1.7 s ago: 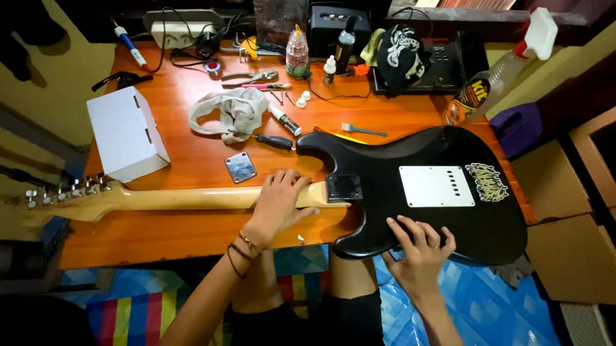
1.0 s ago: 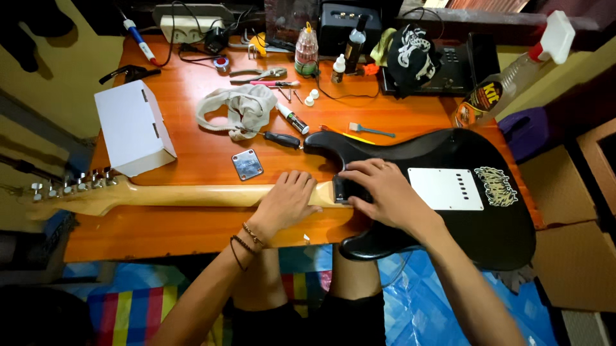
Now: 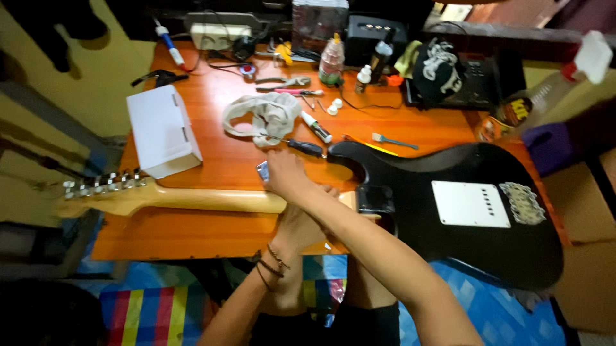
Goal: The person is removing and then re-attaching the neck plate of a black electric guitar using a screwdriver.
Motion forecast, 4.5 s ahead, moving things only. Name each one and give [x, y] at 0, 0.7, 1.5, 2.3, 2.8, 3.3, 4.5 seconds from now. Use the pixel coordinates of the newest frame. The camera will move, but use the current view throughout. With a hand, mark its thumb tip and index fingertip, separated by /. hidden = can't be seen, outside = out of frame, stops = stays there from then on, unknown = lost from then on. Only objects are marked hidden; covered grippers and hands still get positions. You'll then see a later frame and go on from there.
chrome neck plate: [264, 171] [298, 163] [377, 197] [372, 200] [370, 202] [370, 201] hidden
left hand: [349, 214]/[336, 203] [344, 218]/[338, 193] [342, 217]/[340, 194] [344, 218]/[340, 193] [347, 218]/[343, 191] [371, 217]/[365, 183] [375, 216]/[359, 193]
right hand: [264, 185]/[273, 162] [307, 163]/[296, 157] [377, 192]/[370, 180] [376, 210]/[372, 186] [375, 211]/[371, 187] [375, 212]/[372, 189] [308, 101]/[309, 103]

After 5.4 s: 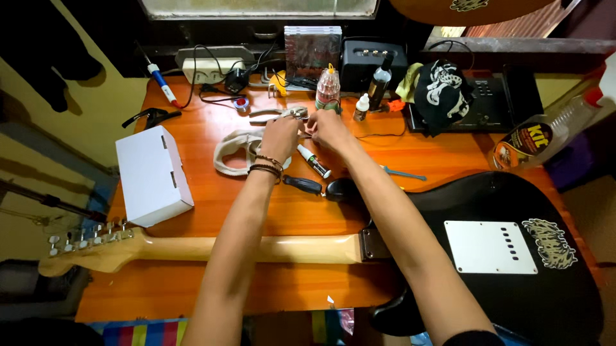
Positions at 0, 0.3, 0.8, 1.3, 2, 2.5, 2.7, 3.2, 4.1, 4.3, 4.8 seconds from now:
long metal screw: hidden hidden hidden [370, 232] [366, 238] [365, 242] hidden hidden [364, 245] hidden hidden
left hand: [299, 134]/[301, 134] [296, 138]/[298, 131] [295, 144]/[298, 134] [325, 205]/[339, 196] [386, 281]/[363, 236] [378, 271]/[361, 238] [378, 270]/[363, 237] [377, 277]/[362, 231] [345, 271]/[338, 240] stops
right hand: [314, 134]/[306, 127] [313, 132]/[311, 131] [322, 121]/[325, 122] [370, 225]/[367, 222] [371, 238]/[371, 229] [364, 237]/[363, 233] [367, 243]/[364, 238] [372, 237]/[371, 237] [367, 235]/[366, 233] [369, 253]/[366, 237] [370, 263]/[362, 235]

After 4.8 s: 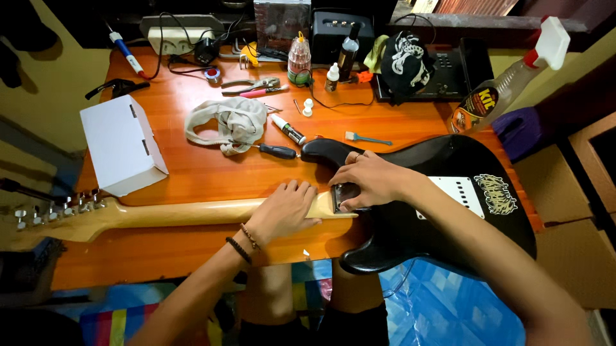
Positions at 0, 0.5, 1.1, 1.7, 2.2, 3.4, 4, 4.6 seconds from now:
left hand: [320, 221]/[311, 191] [322, 221]/[309, 196] [326, 221]/[313, 193] [334, 226]/[316, 212] [350, 214]/[324, 213] [350, 214]/[321, 207] [349, 214]/[328, 210] [351, 216]/[330, 204]
right hand: [340, 208]/[334, 188] [349, 220]/[338, 190] [356, 220]/[340, 188] [355, 225]/[337, 193] [356, 225]/[336, 192] [348, 191]/[348, 191] [338, 188]/[349, 188] [329, 186]/[350, 188]

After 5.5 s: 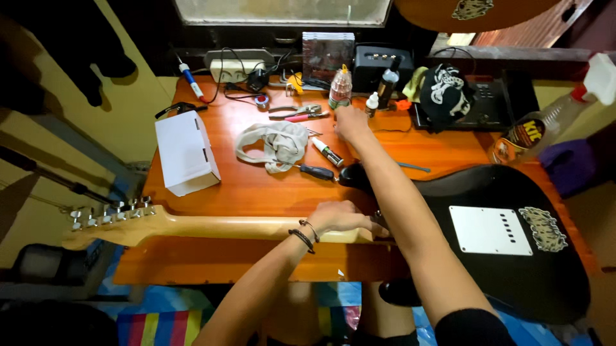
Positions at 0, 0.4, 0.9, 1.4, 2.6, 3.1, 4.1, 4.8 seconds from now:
black-handled screwdriver: [313, 171] [313, 171] [313, 171] [313, 171] [313, 171] [313, 171] [304, 168] [405, 151]
long metal screw: hidden hidden [357, 132] [410, 211] hidden hidden [420, 167] [420, 167]
right hand: [335, 125]/[336, 122] [331, 124]/[327, 126] [361, 129]/[352, 125] [411, 211]/[406, 208] [417, 226]/[400, 209] [410, 156]/[410, 150] [315, 177]/[318, 165] [403, 148]/[408, 146]

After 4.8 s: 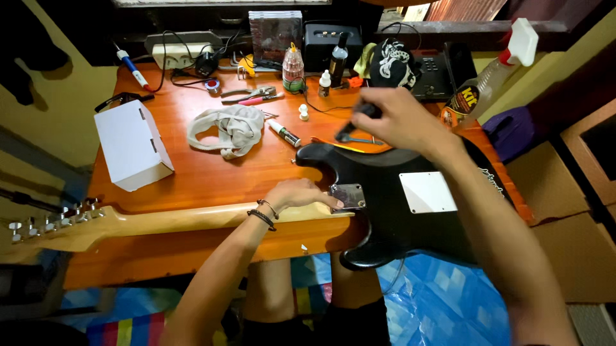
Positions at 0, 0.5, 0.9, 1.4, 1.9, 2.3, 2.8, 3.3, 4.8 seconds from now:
black-handled screwdriver: [354, 123] [351, 157] [350, 158] [349, 158] [349, 159] [349, 159] [347, 159] [342, 167] [339, 172]
right hand: [352, 120]/[357, 119] [348, 148]/[359, 147] [341, 146]/[352, 150] [341, 145]/[348, 149] [341, 149]/[349, 151] [344, 150]/[352, 151] [343, 151]/[343, 150] [334, 155]/[356, 151] [336, 163]/[356, 150]

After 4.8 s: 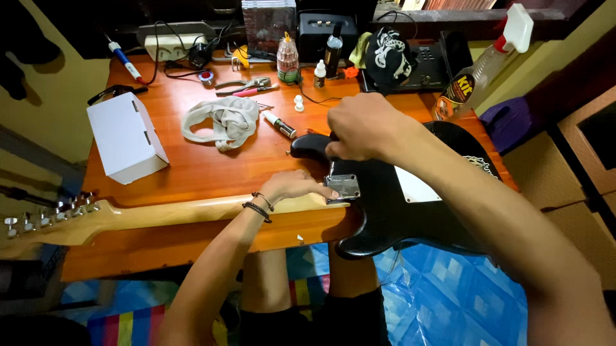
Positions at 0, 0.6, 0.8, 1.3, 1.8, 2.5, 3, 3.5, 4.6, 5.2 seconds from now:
black-handled screwdriver: [333, 159] [337, 152] [339, 152] [340, 149] [343, 146] [345, 144] [345, 146] [344, 147] [344, 150] [344, 152]
maple guitar neck: [180, 212] [179, 214] [179, 212] [180, 213] [181, 212] [180, 210] [181, 213] [181, 214] [180, 219] [178, 225]
left hand: [342, 202]/[322, 193] [337, 199]/[319, 191] [340, 200]/[321, 190] [339, 200]/[319, 193] [339, 199]/[322, 194] [342, 198]/[319, 186] [334, 196]/[313, 198] [339, 211]/[316, 198] [333, 214]/[319, 188] [339, 215]/[318, 192]
right hand: [330, 151]/[350, 138] [340, 151]/[344, 137] [343, 147]/[347, 138] [345, 147]/[350, 132] [341, 149]/[340, 138] [344, 147]/[341, 141] [344, 149]/[337, 136] [344, 151]/[337, 139] [341, 153]/[341, 144] [344, 159]/[345, 150]

